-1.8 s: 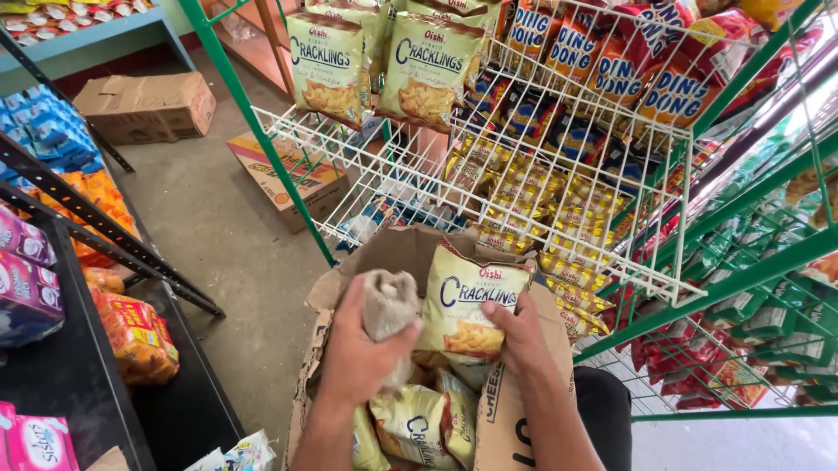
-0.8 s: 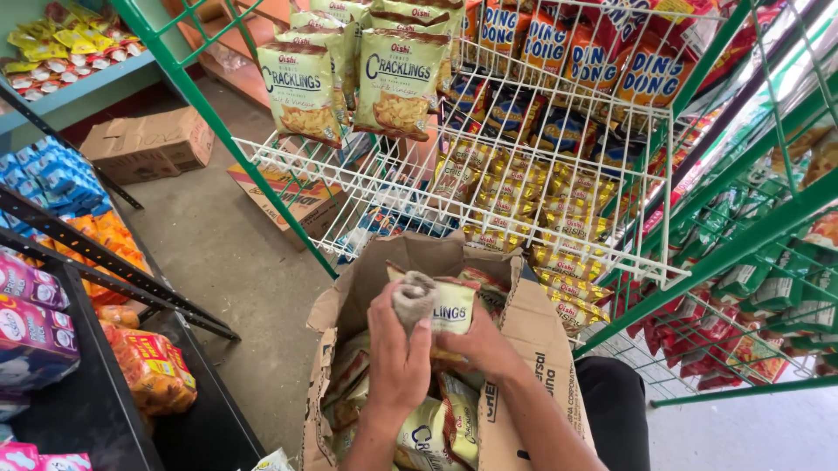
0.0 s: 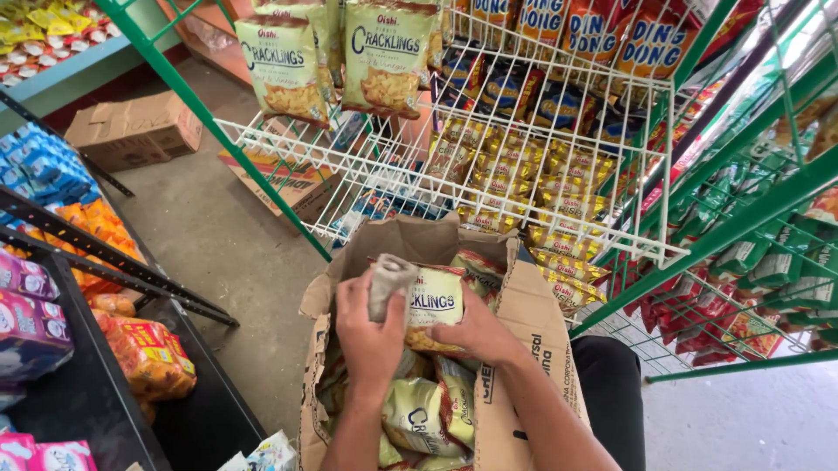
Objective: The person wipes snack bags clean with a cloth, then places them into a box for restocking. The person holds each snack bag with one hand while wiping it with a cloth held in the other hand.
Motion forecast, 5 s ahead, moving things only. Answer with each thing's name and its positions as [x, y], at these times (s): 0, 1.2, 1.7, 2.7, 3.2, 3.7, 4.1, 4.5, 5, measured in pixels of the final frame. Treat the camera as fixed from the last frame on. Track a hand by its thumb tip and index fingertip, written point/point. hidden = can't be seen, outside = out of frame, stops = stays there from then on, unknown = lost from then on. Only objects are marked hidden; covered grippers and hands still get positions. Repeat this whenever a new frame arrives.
beige folded cloth: [390, 287] [385, 296] [385, 298] [430, 308] [390, 299] [435, 308] [398, 292] [377, 296] [381, 300]
pale yellow Oishi Cracklings snack bag: [432, 307] [425, 314] [426, 315] [411, 288] [427, 312] [413, 289] [430, 313] stops
left hand: [397, 291]/[377, 267] [394, 300]/[381, 279] [396, 301]/[385, 282] [435, 317]/[427, 288] [402, 297]/[389, 281] [441, 321]/[431, 292] [409, 296]/[391, 278] [386, 293]/[370, 269] [389, 296]/[378, 280]
right hand: [430, 334]/[426, 283] [429, 338]/[423, 285] [430, 340]/[423, 288] [430, 332]/[422, 292] [429, 335]/[424, 282] [424, 337]/[414, 300] [430, 338]/[421, 286] [433, 336]/[424, 294] [422, 337]/[416, 284]

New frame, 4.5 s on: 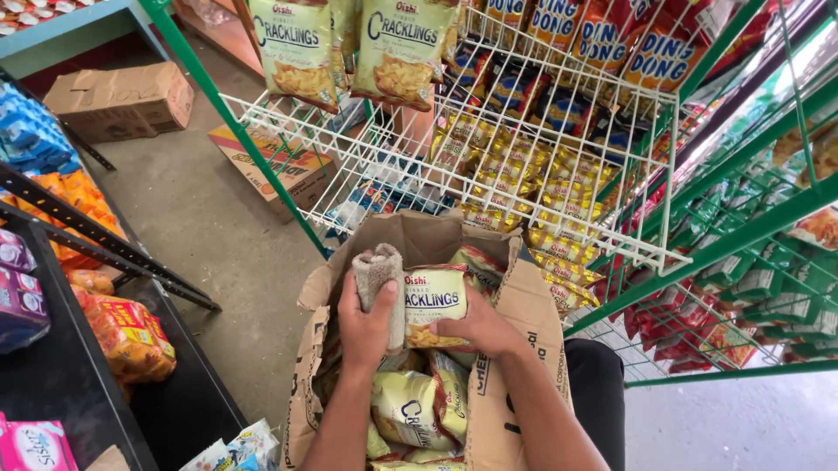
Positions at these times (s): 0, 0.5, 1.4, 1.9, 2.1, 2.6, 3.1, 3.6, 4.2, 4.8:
beige folded cloth: [381, 285] [385, 290] [375, 289] [385, 288] [371, 286] [377, 284] [379, 281] [392, 285] [449, 294] [412, 290]
pale yellow Oishi Cracklings snack bag: [429, 307] [431, 311] [431, 310] [437, 302] [436, 309] [440, 306] [442, 300] [454, 285] [435, 283] [443, 303]
left hand: [391, 283]/[376, 258] [393, 286]/[382, 269] [376, 279]/[369, 264] [385, 281]/[380, 264] [364, 273]/[364, 259] [372, 273]/[376, 259] [375, 275]/[379, 259] [393, 283]/[391, 265] [456, 306]/[436, 279] [419, 290]/[407, 277]
right hand: [433, 329]/[426, 286] [424, 330]/[418, 276] [433, 323]/[423, 292] [439, 311]/[437, 264] [439, 319]/[427, 285] [446, 312]/[435, 280] [451, 301]/[440, 276] [464, 286]/[456, 264] [479, 265]/[436, 268] [468, 272]/[437, 268]

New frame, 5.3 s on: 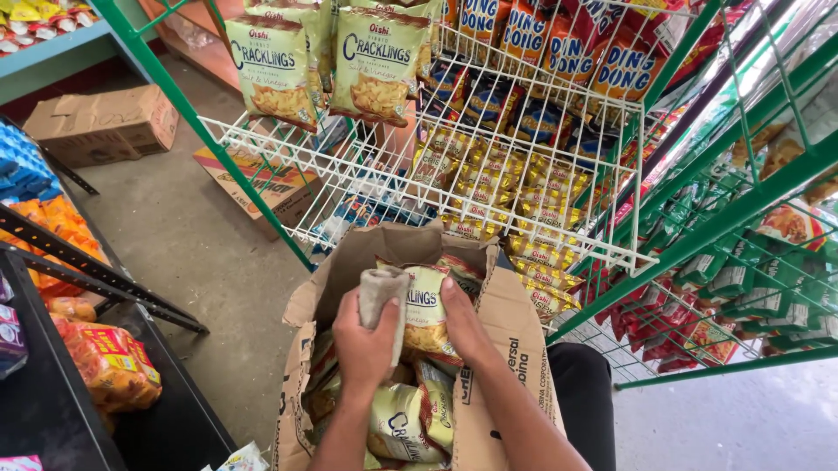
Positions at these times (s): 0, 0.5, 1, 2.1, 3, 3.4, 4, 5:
beige folded cloth: [385, 301] [389, 303] [393, 309] [392, 297] [400, 310] [392, 311] [406, 313] [364, 311]
left hand: [392, 299]/[378, 285] [398, 303]/[384, 285] [403, 309]/[393, 298] [401, 301]/[384, 287] [408, 310]/[399, 298] [400, 310]/[390, 293] [417, 316]/[407, 301] [369, 302]/[357, 276]
right hand: [449, 278]/[419, 279] [449, 280]/[421, 276] [443, 282]/[420, 275] [448, 280]/[421, 274] [445, 281]/[419, 281] [440, 284]/[417, 278] [436, 291]/[414, 276] [453, 287]/[419, 275]

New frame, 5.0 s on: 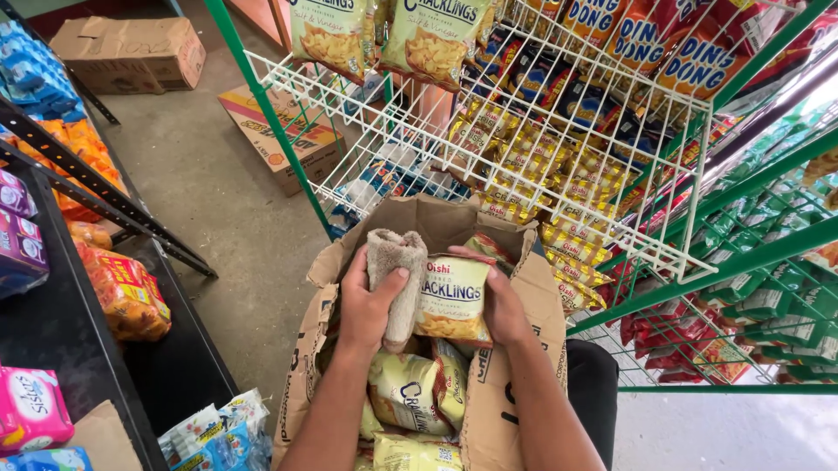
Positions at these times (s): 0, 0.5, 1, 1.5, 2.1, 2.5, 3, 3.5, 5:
beige folded cloth: [397, 279] [409, 281] [413, 278] [424, 288] [408, 283] [416, 287] [396, 281] [386, 281] [396, 280]
pale yellow Oishi Cracklings snack bag: [449, 297] [456, 297] [457, 284] [452, 290] [449, 291] [451, 295] [447, 293] [448, 291] [468, 260]
left hand: [404, 270]/[394, 242] [417, 280]/[399, 246] [423, 274]/[403, 248] [439, 290]/[428, 261] [420, 280]/[408, 256] [428, 289]/[418, 263] [407, 274]/[398, 254] [398, 266]/[391, 253] [408, 273]/[395, 255]
right hand: [492, 268]/[455, 250] [493, 269]/[482, 264] [500, 266]/[486, 274] [481, 284]/[468, 272] [483, 282]/[467, 272] [484, 280]/[467, 273] [480, 282]/[462, 276] [504, 274]/[479, 269] [479, 277]/[483, 247]

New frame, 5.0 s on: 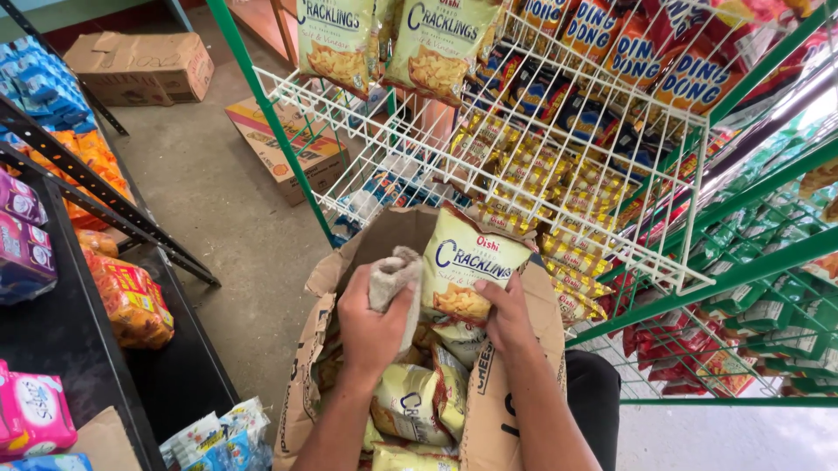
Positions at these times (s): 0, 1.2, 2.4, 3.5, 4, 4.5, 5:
beige folded cloth: [397, 288] [410, 301] [405, 304] [421, 318] [402, 298] [398, 298] [396, 302]
pale yellow Oishi Cracklings snack bag: [469, 268] [474, 252] [466, 256] [477, 254] [477, 253] [468, 245] [452, 246]
left hand: [409, 281]/[396, 263] [426, 285]/[389, 247] [404, 277]/[398, 265] [437, 308]/[421, 286] [423, 289]/[403, 269] [411, 283]/[387, 261] [393, 276]/[379, 261]
right hand: [479, 285]/[483, 256] [494, 268]/[474, 250] [489, 268]/[470, 252] [511, 259]/[476, 251] [508, 263]/[477, 251] [501, 276]/[473, 253] [457, 316]/[462, 248]

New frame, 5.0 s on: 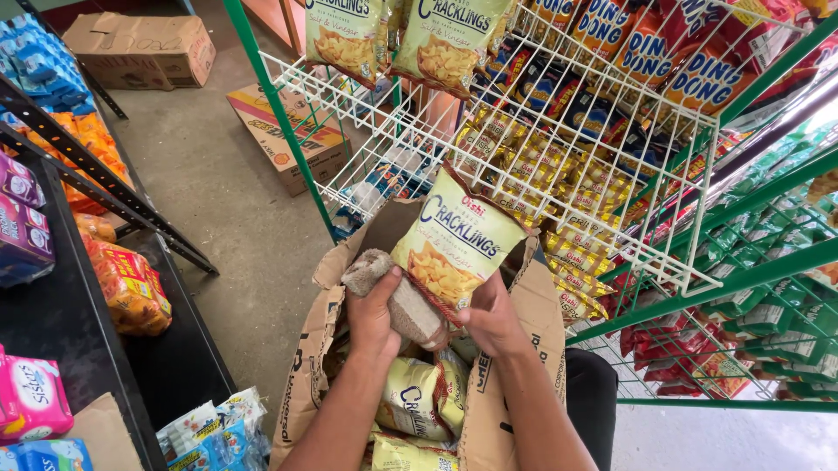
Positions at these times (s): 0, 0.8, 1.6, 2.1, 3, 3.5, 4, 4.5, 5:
beige folded cloth: [398, 298] [397, 297] [408, 303] [406, 300] [416, 292] [409, 300] [405, 300] [396, 296] [388, 296]
pale yellow Oishi Cracklings snack bag: [457, 243] [450, 226] [468, 232] [477, 235] [477, 229] [486, 232] [464, 227] [446, 217] [442, 221]
left hand: [396, 272]/[382, 256] [399, 274]/[381, 260] [417, 278]/[410, 266] [419, 283]/[399, 266] [430, 290]/[415, 276] [419, 283]/[405, 258] [415, 281]/[402, 268] [401, 271]/[389, 258] [393, 269]/[378, 260]
right hand: [460, 314]/[466, 246] [447, 293]/[444, 253] [449, 284]/[450, 267] [438, 288]/[436, 271] [448, 280]/[445, 264] [451, 278]/[446, 267] [451, 278]/[437, 269] [450, 284]/[432, 278] [444, 286]/[429, 278]

